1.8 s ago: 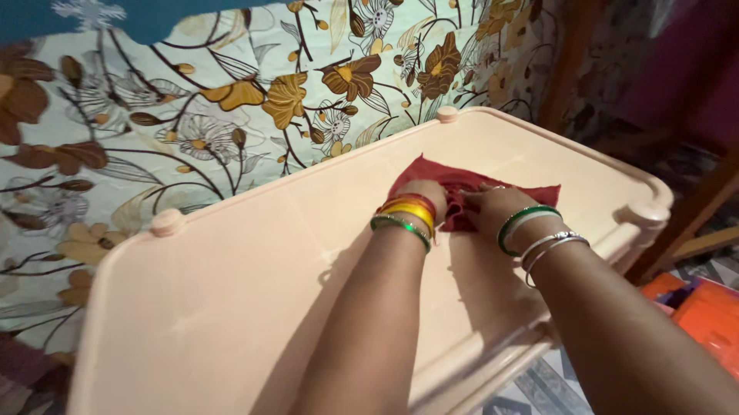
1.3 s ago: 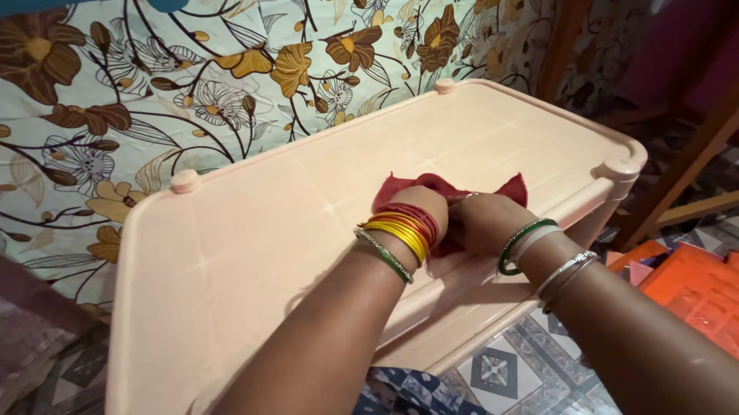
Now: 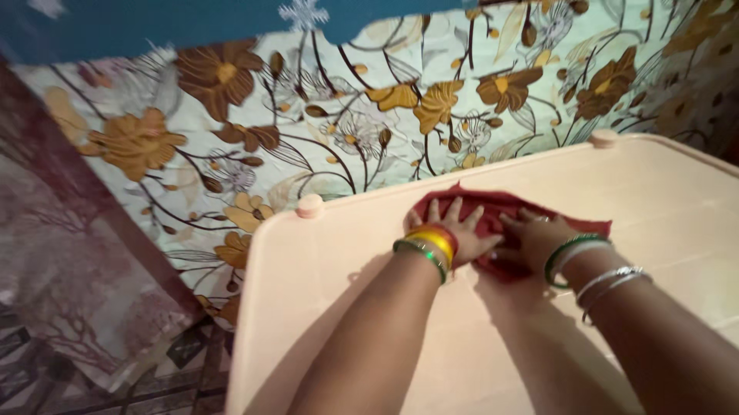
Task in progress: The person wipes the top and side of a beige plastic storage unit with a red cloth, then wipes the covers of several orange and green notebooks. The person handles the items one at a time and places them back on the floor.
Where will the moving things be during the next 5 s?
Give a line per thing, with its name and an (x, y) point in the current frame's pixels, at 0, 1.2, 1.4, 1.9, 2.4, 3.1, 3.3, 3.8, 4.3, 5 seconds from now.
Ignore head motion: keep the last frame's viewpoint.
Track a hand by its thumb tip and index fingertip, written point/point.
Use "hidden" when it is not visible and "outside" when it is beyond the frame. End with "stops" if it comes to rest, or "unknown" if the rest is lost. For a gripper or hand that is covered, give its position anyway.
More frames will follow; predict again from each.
red cloth: (497, 219) (420, 222) (412, 220) (307, 257) (308, 231) (320, 311) (319, 331) (301, 251) (304, 248) (308, 308)
left hand: (499, 242)/(478, 207) (416, 252)/(406, 211) (396, 233)/(393, 205) (278, 258)/(281, 242) (281, 225)/(279, 217) (281, 337)/(276, 332) (276, 360)/(264, 359) (272, 231)/(279, 227) (274, 229)/(271, 223) (266, 333)/(258, 331)
right hand: (509, 262)/(498, 247) (405, 273)/(408, 244) (400, 266)/(396, 226) (306, 289)/(309, 248) (276, 263)/(294, 217) (301, 367)/(304, 298) (306, 387)/(307, 317) (273, 309)/(290, 244) (270, 289)/(287, 230) (293, 354)/(293, 299)

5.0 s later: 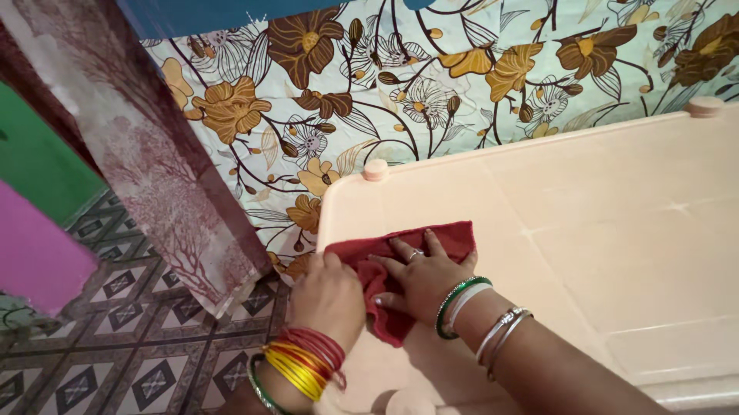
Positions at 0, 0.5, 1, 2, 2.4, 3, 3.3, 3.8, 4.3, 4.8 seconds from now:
red cloth: (387, 267) (391, 226) (395, 214) (399, 291) (391, 212) (412, 276) (430, 309) (465, 222) (478, 179) (526, 246)
left hand: (349, 285)/(341, 283) (360, 208)/(364, 195) (362, 201)/(365, 187) (378, 304)/(384, 289) (378, 221)/(382, 217) (381, 303)/(399, 273) (406, 341)/(426, 296) (448, 242)/(464, 210) (468, 201)/(475, 172) (508, 268)/(512, 234)
right hand: (374, 304)/(373, 258) (365, 274)/(383, 218) (375, 245)/(390, 202) (412, 314)/(404, 288) (390, 231)/(393, 204) (444, 297)/(439, 264) (460, 339)/(454, 302) (482, 237)/(484, 218) (493, 200)/(489, 176) (559, 260)/(541, 234)

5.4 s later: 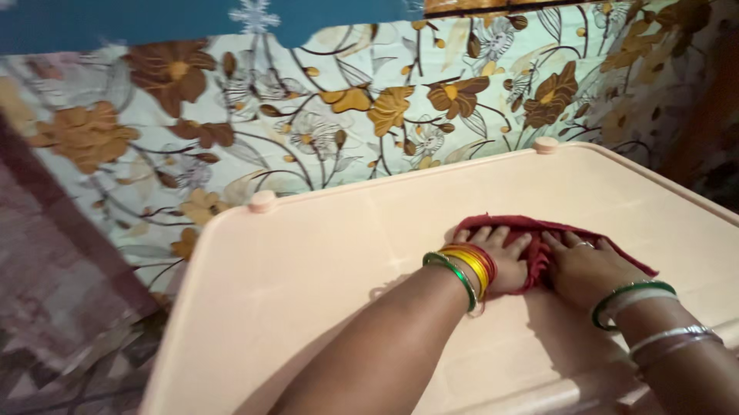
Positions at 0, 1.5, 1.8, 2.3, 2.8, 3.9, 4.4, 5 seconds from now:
red cloth: (537, 246) (569, 295) (598, 268) (623, 218) (617, 242) (555, 244) (606, 295) (708, 326)
left hand: (532, 264)/(525, 233) (578, 345)/(569, 291) (602, 300)/(602, 253) (609, 224)/(613, 203) (608, 244)/(598, 222) (546, 247)/(543, 223) (600, 312)/(588, 267) outside/(727, 308)
right hand: (553, 268)/(546, 238) (600, 345)/(600, 350) (625, 306)/(624, 304) (633, 242)/(633, 230) (638, 259)/(631, 246) (566, 259)/(562, 238) (624, 338)/(624, 321) outside

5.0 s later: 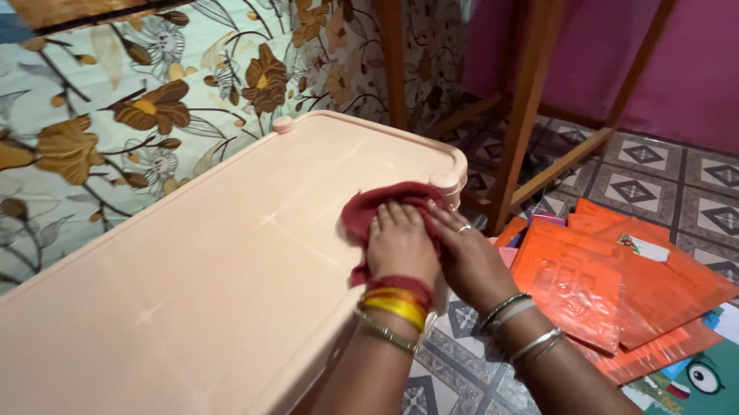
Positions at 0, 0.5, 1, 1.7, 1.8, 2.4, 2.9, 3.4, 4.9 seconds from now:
red cloth: (390, 219) (410, 196) (341, 276) (350, 174) (347, 164) (350, 182) (308, 244) (342, 199) (449, 236)
left hand: (422, 231)/(401, 199) (431, 215)/(421, 185) (357, 314)/(344, 266) (360, 186)/(355, 163) (357, 177)/(350, 155) (351, 193)/(340, 172) (328, 284)/(327, 256) (347, 222)/(341, 187) (444, 249)/(416, 235)
right hand: (439, 246)/(421, 208) (447, 243)/(434, 198) (381, 324)/(365, 272) (371, 179)/(377, 181) (367, 172)/(372, 170) (373, 197)/(376, 196) (341, 271)/(347, 273) (354, 204)/(357, 200) (465, 228)/(471, 219)

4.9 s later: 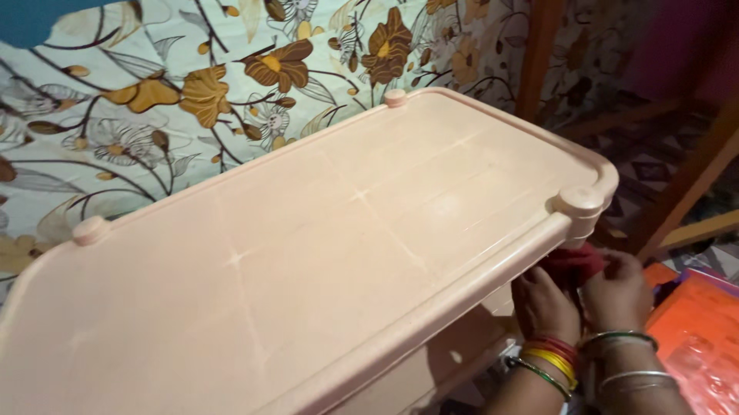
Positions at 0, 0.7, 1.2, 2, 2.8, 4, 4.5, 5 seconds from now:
red cloth: (572, 265) (567, 269) (553, 300) (530, 309) (466, 337) (500, 313) (565, 365) (664, 410)
left hand: (560, 278)/(529, 253) (542, 278)/(533, 262) (545, 318)/(517, 296) (528, 319)/(520, 314) (465, 364)/(463, 359) (475, 331)/(475, 331) (568, 382)/(545, 365) (646, 381)/(604, 345)
right hand: (596, 261)/(607, 252) (542, 270)/(555, 242) (554, 317)/(563, 301) (545, 318)/(555, 317) (467, 362)/(459, 337) (485, 338)/(483, 326) (600, 355)/(605, 352) outside

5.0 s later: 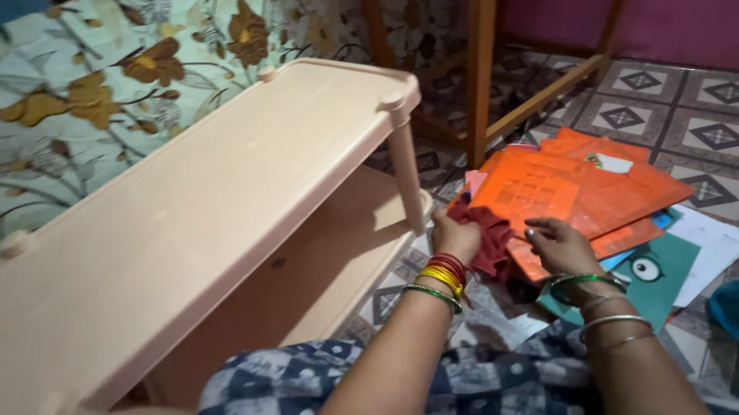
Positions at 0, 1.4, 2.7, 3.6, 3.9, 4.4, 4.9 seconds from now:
red cloth: (485, 236) (531, 219) (521, 175) (442, 241) (439, 229) (471, 255) (416, 253)
orange-covered notebook: (529, 198) (515, 217) (537, 214) (523, 188) (483, 266) (493, 257) (465, 288)
left hand: (470, 223)/(447, 213) (540, 238)/(543, 223) (576, 184)/(523, 170) (460, 230)/(443, 214) (444, 257)/(442, 248) (475, 277)/(474, 253) (438, 269)/(434, 254)
right hand: (529, 233)/(528, 225) (543, 232)/(543, 207) (546, 230)/(551, 205) (523, 222)/(517, 213) (488, 285)/(483, 273) (511, 277)/(502, 274) (496, 284)/(488, 294)

